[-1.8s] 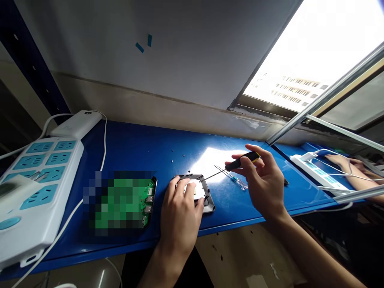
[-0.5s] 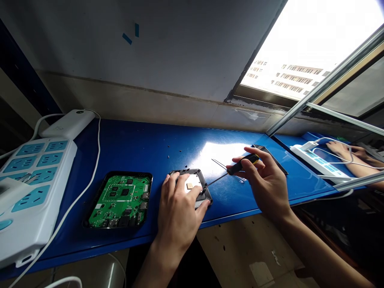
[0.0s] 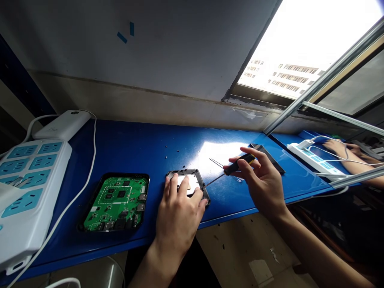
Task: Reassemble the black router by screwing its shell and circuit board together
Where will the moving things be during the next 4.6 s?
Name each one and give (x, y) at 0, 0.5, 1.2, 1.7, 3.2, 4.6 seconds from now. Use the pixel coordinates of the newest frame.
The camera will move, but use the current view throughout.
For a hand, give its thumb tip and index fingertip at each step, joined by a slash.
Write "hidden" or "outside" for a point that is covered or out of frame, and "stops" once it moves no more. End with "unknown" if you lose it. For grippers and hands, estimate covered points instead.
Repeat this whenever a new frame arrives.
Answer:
right hand: (240, 161)/(241, 150) (241, 161)/(241, 150) (241, 160)/(241, 149) (240, 160)/(241, 150) (229, 159)/(230, 144) (229, 162)/(229, 146)

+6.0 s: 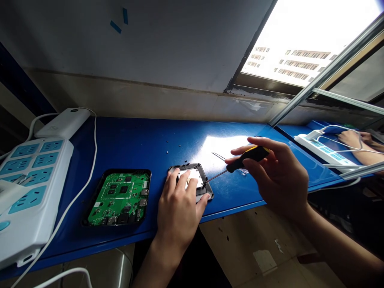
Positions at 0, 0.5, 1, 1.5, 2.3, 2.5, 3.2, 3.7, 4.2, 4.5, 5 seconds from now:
black and yellow screwdriver: (235, 165) (233, 163) (233, 163) (231, 164) (228, 163) (226, 162) (223, 162) (225, 162) (221, 161) (218, 162) (223, 164)
right hand: (244, 161)/(248, 142) (241, 159)/(243, 140) (240, 157)/(242, 140) (238, 160)/(240, 143) (234, 160)/(234, 141) (231, 160)/(231, 139) (231, 160)/(226, 139) (234, 153)/(222, 135) (231, 155)/(219, 129) (226, 156)/(215, 134) (232, 161)/(225, 133)

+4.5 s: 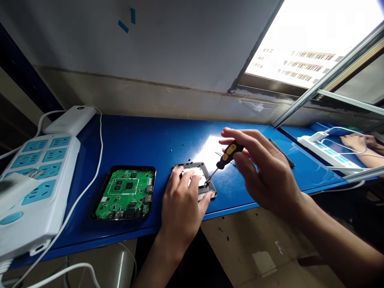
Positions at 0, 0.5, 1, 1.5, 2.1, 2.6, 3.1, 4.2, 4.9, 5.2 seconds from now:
black and yellow screwdriver: (224, 160) (230, 162) (232, 162) (229, 162) (224, 159) (227, 163) (226, 162) (223, 160) (217, 138) (213, 139)
left hand: (206, 190)/(200, 179) (205, 189)/(200, 178) (204, 188)/(200, 177) (204, 189)/(200, 177) (204, 189)/(200, 178) (204, 189)/(200, 178) (204, 189)/(200, 177) (203, 189)/(199, 178) (194, 195)/(192, 183) (188, 199)/(184, 186)
right hand: (232, 154)/(221, 133) (238, 160)/(232, 132) (230, 161)/(229, 134) (223, 157)/(225, 142) (232, 152)/(223, 128) (231, 158)/(231, 126) (229, 160)/(230, 134) (227, 155)/(225, 141) (219, 132)/(223, 116) (214, 133)/(219, 120)

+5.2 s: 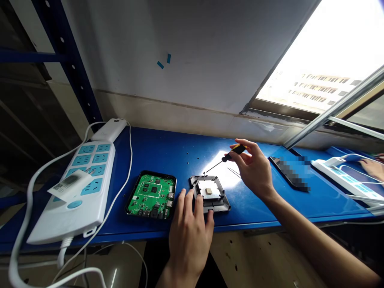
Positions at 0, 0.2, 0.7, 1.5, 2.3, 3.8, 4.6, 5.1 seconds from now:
black and yellow screwdriver: (228, 157) (227, 158) (233, 168) (228, 169) (229, 168) (231, 170) stops
left hand: (205, 209)/(201, 196) (206, 209)/(200, 193) (210, 209)/(195, 187) (210, 208)/(197, 187) stops
right hand: (230, 152)/(234, 141) (231, 153)/(236, 141) (240, 162)/(243, 150) (235, 163)/(238, 152) (235, 164)/(238, 151) (236, 165)/(240, 153) (236, 166)/(240, 154) (237, 167)/(242, 157)

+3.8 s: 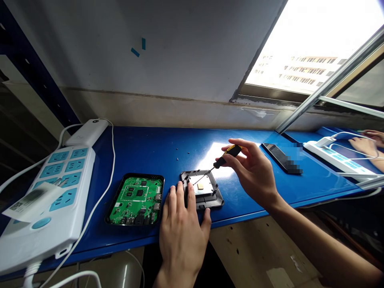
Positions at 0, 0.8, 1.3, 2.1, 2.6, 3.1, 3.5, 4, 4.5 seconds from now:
black and yellow screwdriver: (220, 162) (219, 163) (220, 164) (207, 162) (203, 164) (205, 164) (200, 164) (201, 164) (197, 170)
left hand: (204, 205)/(190, 184) (202, 205)/(190, 183) (201, 206)/(190, 184) (201, 206)/(188, 187) (202, 204)/(189, 187) (200, 205)/(191, 189) (199, 205)/(191, 191) stops
right hand: (224, 157)/(228, 143) (225, 158)/(229, 144) (226, 159)/(231, 147) (209, 163)/(204, 145) (209, 153)/(200, 143) (213, 154)/(202, 135) (206, 156)/(196, 128) (200, 157)/(199, 139) (197, 159)/(195, 151)

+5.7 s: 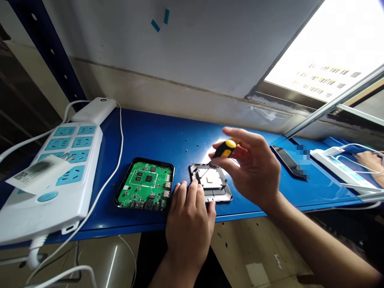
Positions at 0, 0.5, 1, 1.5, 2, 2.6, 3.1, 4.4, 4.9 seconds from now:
black and yellow screwdriver: (218, 156) (217, 158) (219, 158) (220, 157) (219, 157) (221, 155) (228, 152) (220, 143) (207, 143)
right hand: (214, 158)/(218, 132) (217, 151)/(219, 134) (219, 156)/(220, 134) (224, 154)/(223, 132) (225, 156)/(219, 134) (209, 154)/(216, 142) (210, 154)/(220, 142) (207, 144)/(217, 137) (198, 142)/(206, 137)

